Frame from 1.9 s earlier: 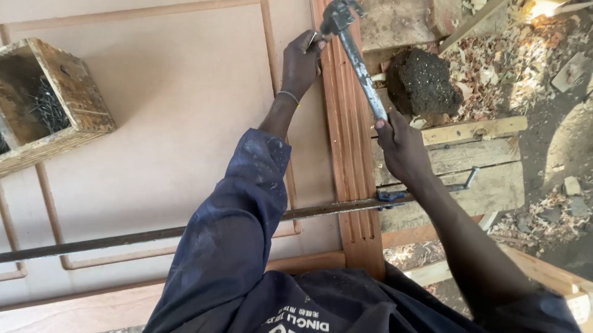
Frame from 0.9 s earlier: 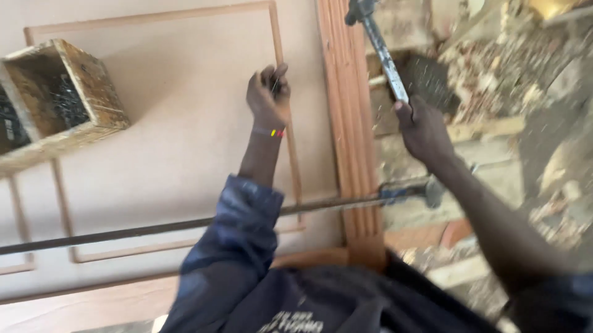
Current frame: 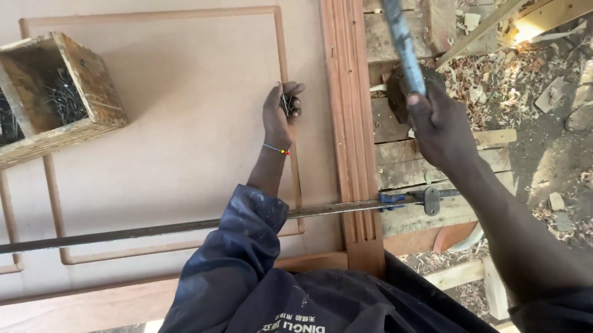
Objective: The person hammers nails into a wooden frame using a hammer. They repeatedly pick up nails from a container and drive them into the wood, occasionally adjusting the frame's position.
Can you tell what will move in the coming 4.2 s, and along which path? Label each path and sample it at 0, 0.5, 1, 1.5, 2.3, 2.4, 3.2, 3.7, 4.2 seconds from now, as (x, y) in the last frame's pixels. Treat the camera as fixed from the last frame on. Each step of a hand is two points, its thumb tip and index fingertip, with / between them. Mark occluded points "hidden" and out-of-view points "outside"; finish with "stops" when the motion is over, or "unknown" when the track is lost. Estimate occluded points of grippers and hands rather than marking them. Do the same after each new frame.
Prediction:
metal claw hammer: (404, 46) (469, 34) (543, 34) (489, 23) (423, 60) (518, 9) (377, 76) (370, 87) (370, 84)
bunch of nails: (286, 104) (285, 101) (283, 100) (287, 96) (289, 97) (290, 91) hidden hidden hidden
long steel nail: hidden hidden (279, 93) (280, 85) (295, 84) (295, 78) (299, 75) (298, 84) hidden
left hand: (278, 84)/(294, 84) (271, 80)/(287, 83) (266, 81)/(283, 74) (272, 80)/(286, 71) (296, 88)/(295, 86) (289, 93)/(292, 85) (293, 88)/(293, 88) (299, 90)/(297, 92) (300, 89)/(300, 88)
right hand: (408, 95)/(408, 109) (447, 80)/(434, 99) (502, 69)/(467, 90) (462, 76)/(442, 90) (438, 94)/(440, 108) (493, 39)/(480, 63) (394, 109)/(401, 123) (384, 121)/(393, 131) (384, 122)/(391, 132)

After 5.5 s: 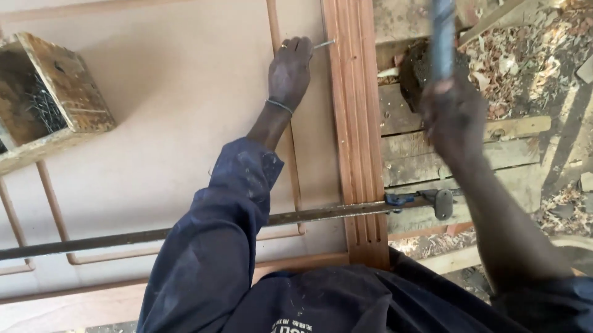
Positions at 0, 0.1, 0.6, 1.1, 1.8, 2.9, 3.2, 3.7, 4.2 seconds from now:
metal claw hammer: (443, 42) (527, 23) (427, 71) (431, 111) (395, 193) (412, 206) (418, 209) (419, 302) (413, 307)
long steel nail: (322, 44) (322, 45) (320, 40) (322, 102) (335, 138) (335, 139) (333, 135) (353, 242) (344, 218)
left hand: (301, 51)/(306, 57) (300, 52)/(305, 58) (303, 46)/(303, 55) (313, 105)/(305, 103) (324, 140)/(319, 138) (323, 136)/(320, 137) (318, 133)/(314, 137) (341, 241)/(337, 239) (333, 220)/(329, 220)
right hand: (443, 78)/(427, 93) (507, 40)/(479, 66) (428, 108)/(418, 128) (445, 150)/(429, 169) (401, 246)/(394, 253) (393, 248)/(391, 254) (404, 264)/(394, 272) outside outside

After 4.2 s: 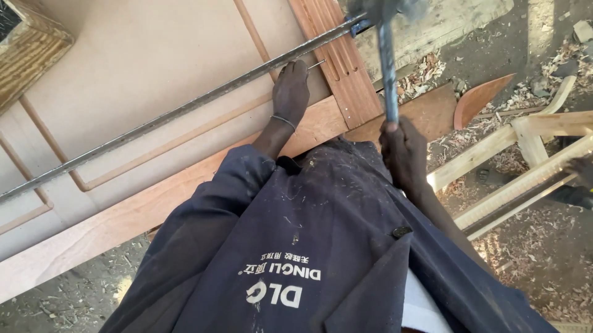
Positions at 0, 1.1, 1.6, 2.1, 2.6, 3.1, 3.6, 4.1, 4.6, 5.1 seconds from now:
metal claw hammer: (388, 69) (401, 121) (545, 187) (404, 129) (515, 133) (386, 139) (385, 145) (407, 87) (334, 54) (269, 120)
long steel nail: (316, 65) (336, 102) (337, 106) (338, 110) (339, 115) (339, 116) (335, 113) hidden hidden hidden
left hand: (307, 72)/(303, 74) (331, 102)/(325, 97) (327, 106)/(324, 105) (328, 110)/(325, 104) (332, 116)/(325, 112) (331, 116)/(325, 111) (330, 117)/(327, 108) (356, 141)/(354, 143) (349, 107)/(350, 109) (307, 112)/(309, 114)
right hand: (394, 120)/(383, 132) (401, 160)/(391, 176) (532, 195)/(503, 175) (395, 170)/(387, 182) (485, 158)/(456, 164) (384, 175)/(379, 189) (383, 179)/(381, 190) (385, 134)/(388, 145) (351, 110)/(359, 105) (319, 131)/(317, 121)

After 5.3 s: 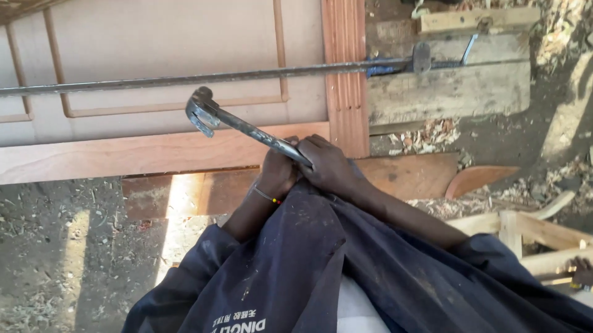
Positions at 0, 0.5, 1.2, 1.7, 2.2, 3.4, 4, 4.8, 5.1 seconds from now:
metal claw hammer: (252, 132) (227, 149) (331, 132) (365, 174) (364, 154) (417, 134) (509, 220) (369, 148) (387, 146)
long steel nail: hidden (269, 149) (293, 148) (317, 114) (320, 112) (294, 85) (298, 95) (309, 108) (319, 99)
small dark nail: hidden hidden hidden (336, 115) (338, 111) (330, 91) (330, 91) hidden hidden
left hand: (297, 136)/(298, 138) (284, 152)/(287, 151) (315, 153)/(318, 152) (331, 111)/(337, 113) (333, 111)/(339, 111) (291, 95)/(296, 83) (293, 100)/(294, 95) (306, 102)/(307, 100) (307, 105)/(309, 101)
right hand: (297, 159)/(299, 153) (271, 177)/(273, 165) (324, 189)/(333, 184) (357, 214)/(355, 222) (359, 199)/(356, 205) (386, 175)/(376, 190) (437, 200)/(413, 196) (363, 181)/(365, 194) (373, 188)/(366, 199)

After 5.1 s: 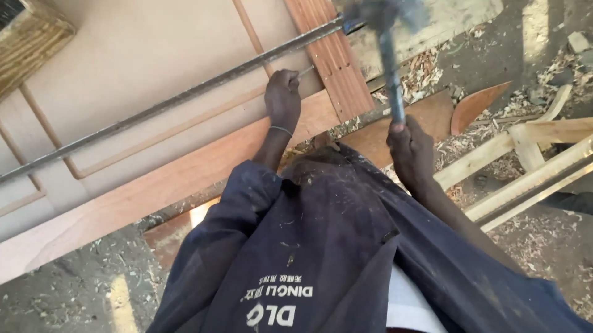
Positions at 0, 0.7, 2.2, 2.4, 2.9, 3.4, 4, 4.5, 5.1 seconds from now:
metal claw hammer: (392, 79) (536, 47) (146, 230) (118, 274) (38, 327) outside outside outside outside
bunch of nails: hidden hidden (203, 221) (170, 254) (88, 303) hidden hidden hidden hidden
long steel nail: (305, 71) (316, 81) hidden hidden hidden hidden hidden hidden outside
left hand: (296, 82)/(297, 77) (302, 87)/(305, 91) (179, 223)/(174, 216) (146, 256)/(142, 248) (68, 306)/(60, 302) (8, 315)/outside outside outside outside
right hand: (394, 123)/(389, 140) (490, 84)/(467, 94) (196, 236)/(200, 226) (162, 268)/(170, 260) (77, 314)/(92, 300) outside/(11, 325) outside outside outside

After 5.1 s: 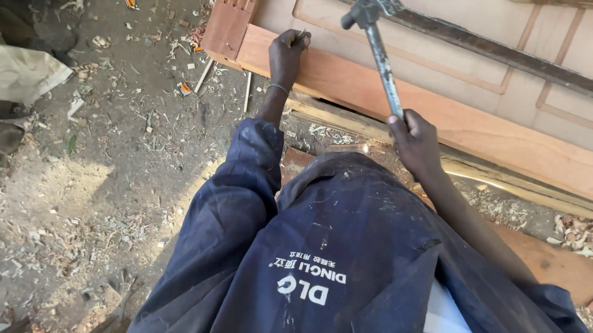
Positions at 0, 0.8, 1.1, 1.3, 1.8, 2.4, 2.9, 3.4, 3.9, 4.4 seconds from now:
metal claw hammer: (384, 69) (352, 45) (343, 56) (345, 51) (414, 13) outside outside (362, 46) (350, 45) (343, 70)
long steel nail: (302, 34) (304, 39) (306, 39) (306, 40) (280, 35) (246, 103) (254, 103) (277, 28) hidden hidden
left hand: (309, 41)/(305, 51) (308, 45)/(307, 50) (307, 45)/(310, 48) (309, 45)/(307, 51) (288, 41)/(287, 34) (253, 105)/(258, 104) (264, 104)/(268, 99) (271, 48)/(275, 47) (272, 52)/(272, 57) (278, 54)/(279, 57)
right hand: (391, 117)/(393, 132) (363, 93)/(370, 109) (359, 101)/(367, 115) (361, 97)/(371, 114) (398, 55)/(391, 65) (462, 39)/(428, 39) (433, 31)/(415, 43) (369, 87)/(366, 104) (367, 94)/(365, 104) (358, 111)/(363, 126)

